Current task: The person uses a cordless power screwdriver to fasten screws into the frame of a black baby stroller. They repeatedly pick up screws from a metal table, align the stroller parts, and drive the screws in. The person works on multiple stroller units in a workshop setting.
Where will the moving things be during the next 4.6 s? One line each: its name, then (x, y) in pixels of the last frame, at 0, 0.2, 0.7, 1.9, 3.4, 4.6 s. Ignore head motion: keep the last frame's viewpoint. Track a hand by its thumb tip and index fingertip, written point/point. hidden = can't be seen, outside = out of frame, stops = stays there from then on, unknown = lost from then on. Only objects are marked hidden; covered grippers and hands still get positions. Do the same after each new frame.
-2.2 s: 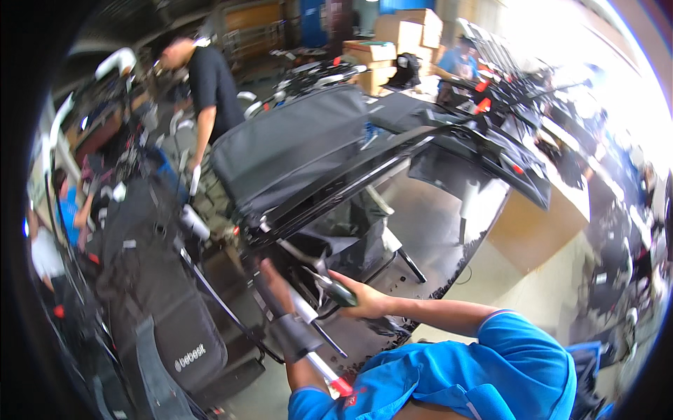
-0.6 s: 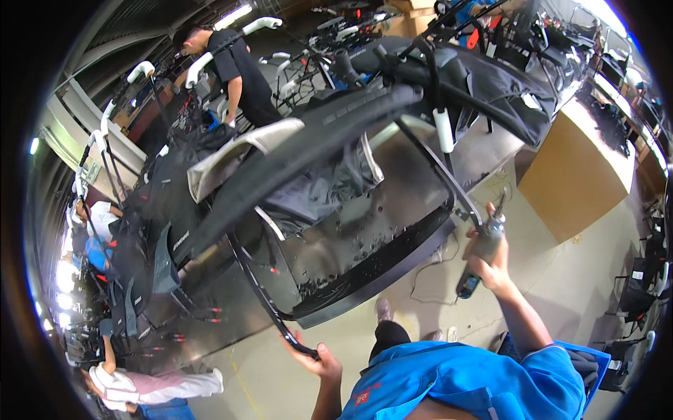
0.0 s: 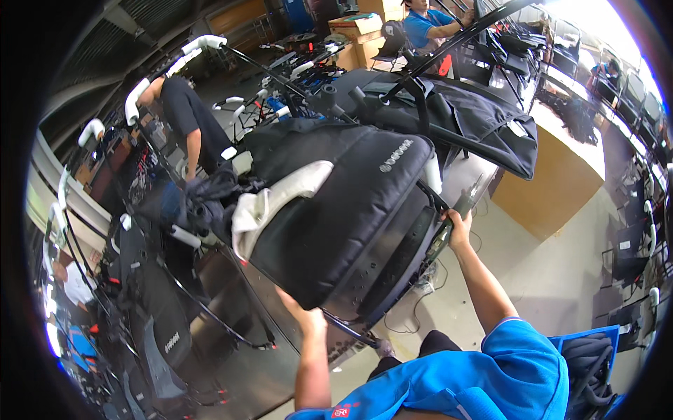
green power screwdriver: (446, 231) (456, 210) (445, 249) (394, 329) (382, 362) (356, 372)
black stroller with beige strap: (305, 199) (323, 178) (347, 155) (408, 97) stops
pile of small black clips: (355, 327) (355, 327) (355, 327) (270, 369) (330, 330) (346, 333)
left hand: (296, 277)/(282, 270) (336, 254)/(312, 246) (343, 229)/(328, 217) (365, 321)/(370, 310) (322, 331)/(322, 322) (320, 360)/(322, 363)
right hand: (450, 209)/(461, 193) (459, 195)/(471, 183) (448, 234)/(459, 219) (386, 322)/(396, 306) (378, 361)/(385, 348) (372, 387)/(339, 361)

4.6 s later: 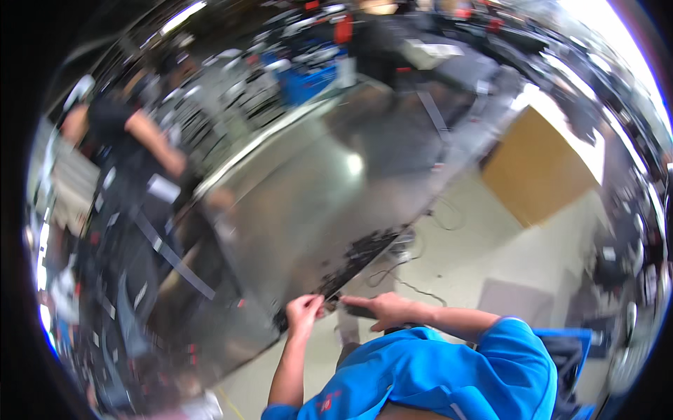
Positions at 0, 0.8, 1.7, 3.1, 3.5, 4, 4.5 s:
green power screwdriver: (363, 310) (249, 293) (420, 255) hidden (430, 217) (478, 187) (489, 169)
black stroller with gray strap: (126, 252) (126, 252) (226, 194) (288, 147) (309, 119) stops
small black screw clip: hidden hidden hidden hidden hidden (433, 150) (457, 136)
left hand: (321, 297)/(323, 301) (201, 349)/(201, 350) (239, 354)/(248, 352) (252, 181)/(259, 156) (362, 245)/(364, 244) (431, 151)/(429, 146) (461, 147)/(452, 132)
right hand: (379, 329)/(346, 296) (250, 304)/(233, 279) (409, 271)/(414, 215) unknown

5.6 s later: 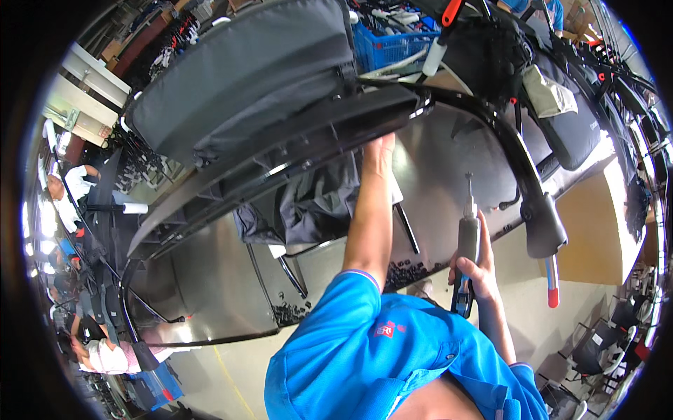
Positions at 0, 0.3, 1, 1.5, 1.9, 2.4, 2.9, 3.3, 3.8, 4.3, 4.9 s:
green power screwdriver: (468, 247) (468, 250) (457, 238) (449, 220) (402, 183) (394, 178) (399, 177) (448, 252) (457, 276) (455, 264) (444, 236)
small black screw clip: (469, 176) (468, 178) (450, 170) (434, 145) hidden hidden hidden hidden hidden hidden hidden
small black screw clip: hidden hidden hidden hidden hidden hidden hidden hidden (414, 228) (417, 212) (431, 171)
left hand: (360, 101)/(368, 102) (341, 108)/(346, 107) (365, 109)/(358, 109) (371, 105)/(363, 103) (354, 119)/(347, 116) (358, 117)/(350, 113) (362, 133)/(355, 123) (404, 270)/(405, 269) (408, 227)/(409, 224) (411, 204)/(415, 205) (357, 126)/(364, 127)
right hand: (459, 262)/(477, 218) (462, 262)/(479, 214) (450, 247)/(467, 205) (439, 231)/(455, 177) (379, 191)/(389, 141) (373, 182)/(381, 132) (374, 175)/(385, 130) (432, 256)/(442, 216) (447, 293)/(450, 244) (447, 281)/(443, 229) (431, 249)/(451, 200)

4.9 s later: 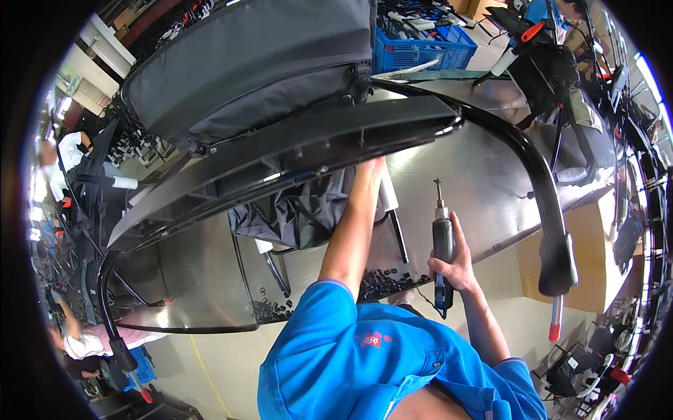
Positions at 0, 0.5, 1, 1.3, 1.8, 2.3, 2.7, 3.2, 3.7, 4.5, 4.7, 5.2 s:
green power screwdriver: (443, 250) (432, 233) (428, 230) (420, 222) (408, 204) (396, 186) (416, 188) (468, 270) (450, 306) (365, 313) (351, 311) (352, 323)
small black screw clip: hidden hidden hidden hidden hidden hidden hidden hidden (409, 245) (335, 236) (323, 237) (315, 244)
left hand: (364, 124)/(371, 126) (372, 135)/(373, 124) (379, 133)/(379, 124) (370, 135)/(371, 128) (369, 134)/(368, 128) (361, 123)/(358, 120) (375, 151)/(367, 143) (408, 272)/(409, 270) (407, 242)/(406, 237) (335, 237)/(337, 233) (322, 237)/(324, 232) (315, 251)/(314, 238)
right hand: (429, 262)/(453, 213) (421, 245)/(441, 199) (417, 240)/(434, 194) (400, 207)/(411, 170) (379, 197)/(380, 173) (374, 184)/(385, 144) (396, 195)/(410, 148) (455, 273)/(469, 239) (438, 324)/(444, 269) (351, 328)/(361, 272) (341, 325)/(345, 274) (339, 339)/(345, 280)

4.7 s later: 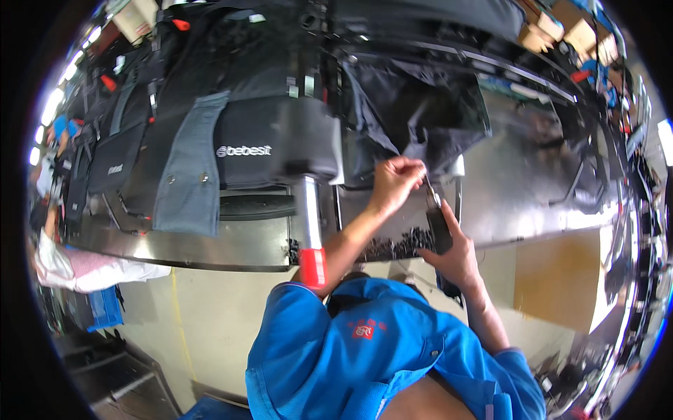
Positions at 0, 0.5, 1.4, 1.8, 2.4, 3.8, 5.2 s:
green power screwdriver: (442, 236) (449, 243) (442, 236) (440, 234) (445, 233) (431, 208) (419, 217)
small black screw clip: (423, 169) (423, 169) (415, 156) (416, 157) (417, 152) (429, 126) (405, 145)
left hand: (423, 168)/(423, 165) (423, 174)/(422, 164) (411, 161)/(412, 151) (414, 163)/(416, 154) (415, 160)/(418, 149) (343, 68)/(345, 63) (356, 79)/(345, 73)
right hand: (425, 252)/(446, 200) (431, 261)/(451, 201) (422, 255)/(445, 193) (421, 255)/(442, 194) (442, 257)/(442, 189) (412, 222)/(451, 165) (405, 233)/(430, 177)

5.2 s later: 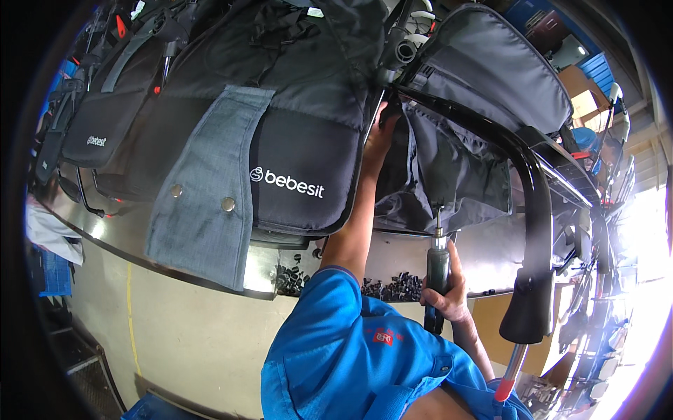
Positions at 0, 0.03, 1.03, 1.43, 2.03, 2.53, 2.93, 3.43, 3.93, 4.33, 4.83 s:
green power screwdriver: (437, 278) (437, 278) (388, 189) (385, 183) (386, 172) (455, 292) (461, 327) (458, 328) (450, 310) (446, 302) (451, 320)
small black screw clip: (439, 206) (438, 205) (396, 112) (391, 109) hidden hidden hidden hidden hidden hidden hidden
small black screw clip: hidden hidden hidden hidden hidden hidden hidden hidden (428, 256) (440, 242) hidden
left hand: (392, 116)/(383, 106) (392, 115)/(383, 106) (396, 116)/(383, 106) (388, 129)/(374, 118) (379, 140)/(367, 125) (397, 273)/(404, 264) (399, 283)/(397, 280) (406, 271)/(405, 269) (425, 252)/(427, 253) (437, 235)/(441, 237) (375, 134)/(376, 132)
right hand: (425, 293)/(451, 240) (424, 292)/(451, 239) (371, 191)/(401, 154) (368, 183)/(398, 148) (364, 155)/(389, 124) (442, 299)/(461, 259) (457, 327)/(470, 303) (449, 331)/(466, 303) (438, 324)/(452, 283) (435, 316)/(451, 267) (440, 316)/(463, 262)

